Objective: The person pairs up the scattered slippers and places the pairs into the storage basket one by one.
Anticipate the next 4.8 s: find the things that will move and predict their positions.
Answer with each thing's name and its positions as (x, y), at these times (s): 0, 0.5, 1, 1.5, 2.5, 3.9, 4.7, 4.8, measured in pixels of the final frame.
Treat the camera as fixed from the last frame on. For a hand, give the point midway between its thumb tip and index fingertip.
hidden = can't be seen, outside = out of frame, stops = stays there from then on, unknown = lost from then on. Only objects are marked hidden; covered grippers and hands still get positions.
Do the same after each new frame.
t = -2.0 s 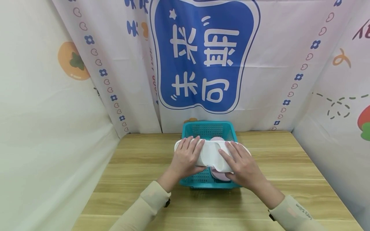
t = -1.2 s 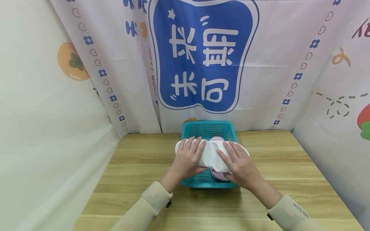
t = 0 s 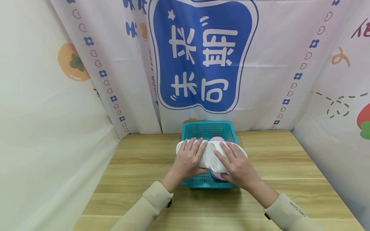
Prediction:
left hand: (203, 155) (203, 156) (201, 156) (201, 158) (201, 160) (202, 158) (192, 157) (190, 157)

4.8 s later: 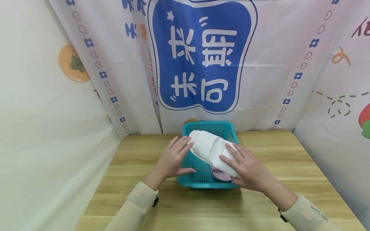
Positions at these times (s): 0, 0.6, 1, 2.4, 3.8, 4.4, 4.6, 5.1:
pair of white slippers: (215, 152) (216, 150) (216, 148) (213, 145) (206, 147) (203, 146) (202, 146) (200, 147)
left hand: (190, 158) (182, 162) (180, 163) stops
right hand: (220, 167) (221, 165) (220, 163) (213, 158) (202, 152) (196, 149) (194, 149) (191, 148)

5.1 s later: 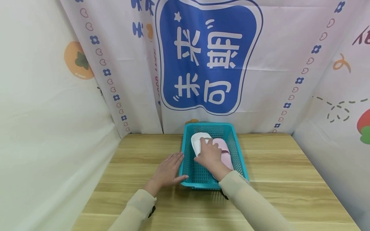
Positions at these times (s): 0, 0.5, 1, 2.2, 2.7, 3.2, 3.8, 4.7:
pair of white slippers: (202, 147) (202, 148) (201, 149) (199, 152) (199, 153) (199, 158) stops

